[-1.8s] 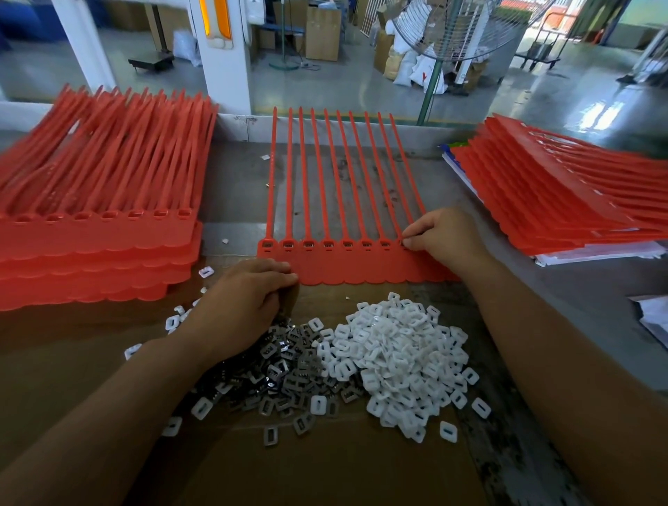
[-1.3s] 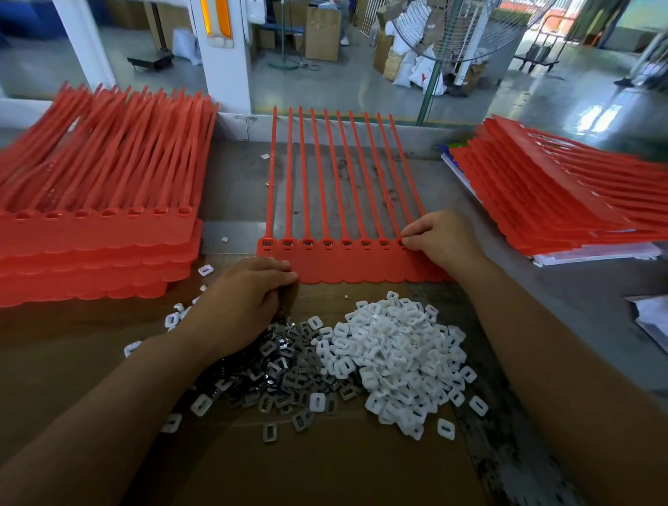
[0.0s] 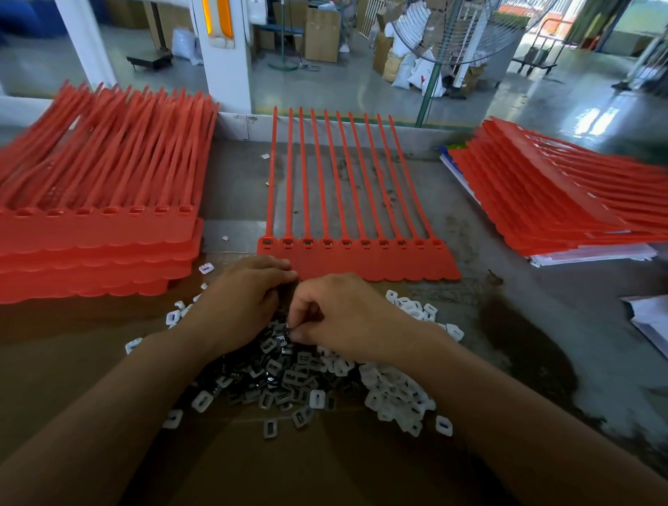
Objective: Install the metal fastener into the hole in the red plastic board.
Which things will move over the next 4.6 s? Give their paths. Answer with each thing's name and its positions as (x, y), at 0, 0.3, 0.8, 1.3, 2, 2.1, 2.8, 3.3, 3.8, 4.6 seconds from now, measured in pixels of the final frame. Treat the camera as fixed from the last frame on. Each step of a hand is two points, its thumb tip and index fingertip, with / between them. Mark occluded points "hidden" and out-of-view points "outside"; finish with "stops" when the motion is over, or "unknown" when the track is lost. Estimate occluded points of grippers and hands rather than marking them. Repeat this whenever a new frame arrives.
metal fastener: (289, 331) (295, 315) (404, 237) (419, 240) stops
metal fastener: hidden hidden hidden hidden hidden hidden hidden (311, 322) (312, 329) (347, 275)
right hand: (285, 330)/(285, 325) (294, 314)/(289, 312) (404, 234)/(397, 235) (420, 233)/(414, 239) (419, 239)/(415, 231) (418, 239)/(415, 231) (387, 229)/(387, 231) (305, 321)/(296, 314) (309, 320)/(304, 323) (342, 279)/(340, 271)

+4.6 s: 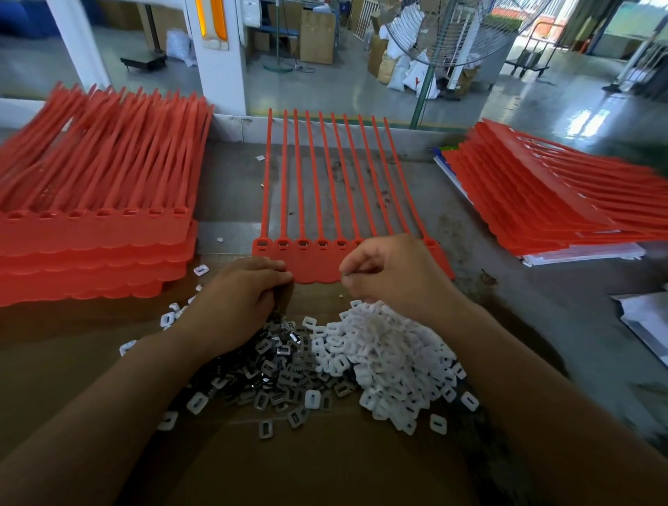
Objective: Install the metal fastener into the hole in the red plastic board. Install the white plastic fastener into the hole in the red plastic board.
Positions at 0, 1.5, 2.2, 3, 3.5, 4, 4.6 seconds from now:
metal fastener: (342, 275) (430, 240) stops
white plastic fastener: hidden hidden hidden (346, 305) (350, 298) (281, 241) (262, 243)
right hand: (337, 280)/(335, 272) (433, 242)/(428, 235) (348, 286)/(338, 286) (338, 301)/(347, 302) (341, 305)/(331, 298) (276, 236)/(272, 233) (259, 231)/(259, 230)

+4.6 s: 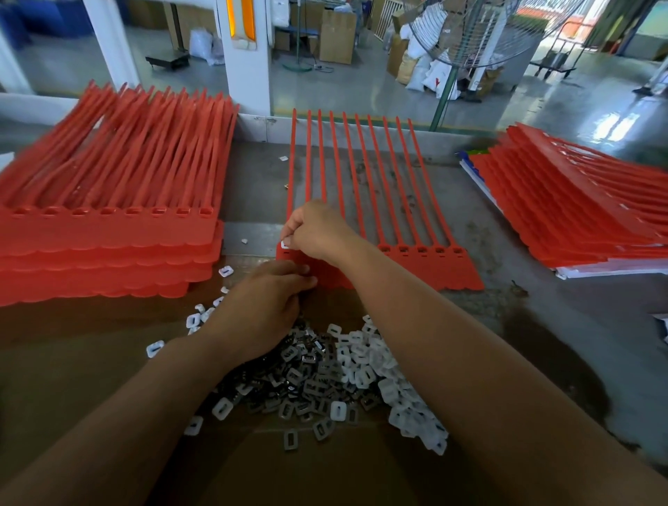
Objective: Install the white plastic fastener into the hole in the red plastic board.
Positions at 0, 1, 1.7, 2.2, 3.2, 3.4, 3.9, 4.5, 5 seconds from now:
white plastic fastener: hidden hidden hidden (365, 319) (313, 239) (306, 245) stops
right hand: (284, 233)/(283, 232) (283, 238)/(290, 230) (356, 309)/(348, 303) (357, 319)/(355, 316) (310, 233)/(305, 233) (305, 235)/(301, 237) (304, 239)/(304, 237) (308, 241)/(310, 228) (320, 243)/(318, 243)

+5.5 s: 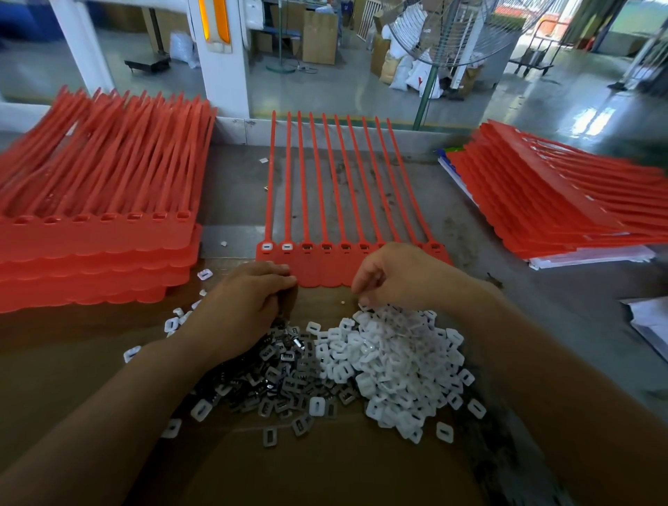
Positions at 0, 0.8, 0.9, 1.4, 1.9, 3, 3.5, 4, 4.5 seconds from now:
white plastic fastener: (362, 306) (342, 262) (342, 254) (310, 239) (305, 245) stops
white plastic fastener: hidden hidden hidden hidden hidden hidden hidden (361, 319) (362, 300)
right hand: (352, 301)/(342, 293) (339, 261)/(340, 259) (336, 258)/(333, 251) (311, 231)/(304, 229) (301, 240)/(298, 240) (312, 236)/(305, 234) (348, 308)/(347, 304) (353, 322)/(354, 317) (354, 300)/(357, 297)

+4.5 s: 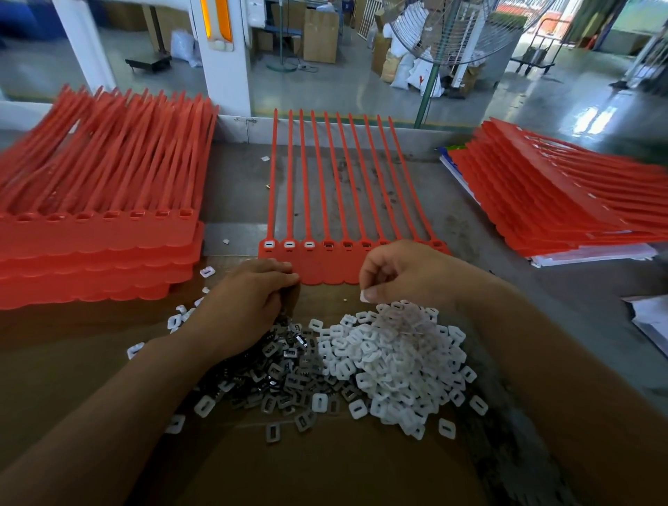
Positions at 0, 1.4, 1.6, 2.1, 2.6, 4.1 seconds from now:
white plastic fastener: (364, 296) (328, 245) stops
white plastic fastener: hidden hidden hidden hidden (384, 298) (348, 242)
right hand: (356, 297)/(359, 293) (322, 240)/(328, 230) (320, 243)/(334, 240) (328, 244)/(331, 245) (374, 291)/(379, 291) (346, 236)/(344, 239)

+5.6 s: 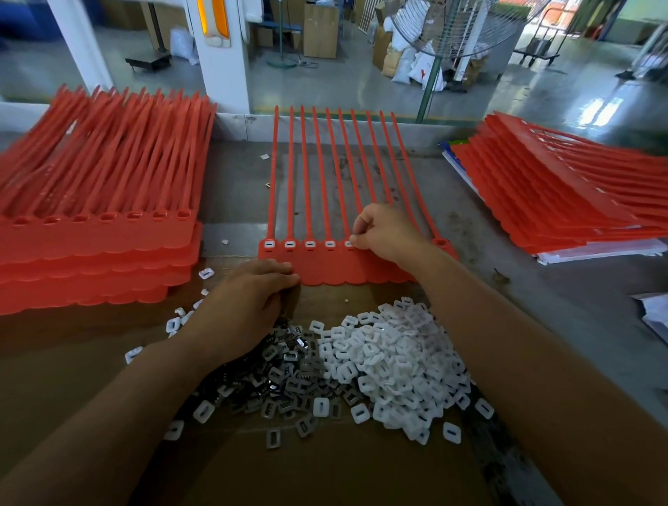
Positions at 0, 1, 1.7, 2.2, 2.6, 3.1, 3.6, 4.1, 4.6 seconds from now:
white plastic fastener: hidden (400, 301) (391, 245) (370, 240) stops
right hand: (348, 237)/(350, 234) (395, 298)/(399, 297) (382, 246)/(382, 242) (368, 234)/(364, 231) (362, 239)/(361, 238) (367, 243)/(363, 232) (361, 239)/(367, 232) (377, 258)/(378, 263) (382, 301)/(389, 302)

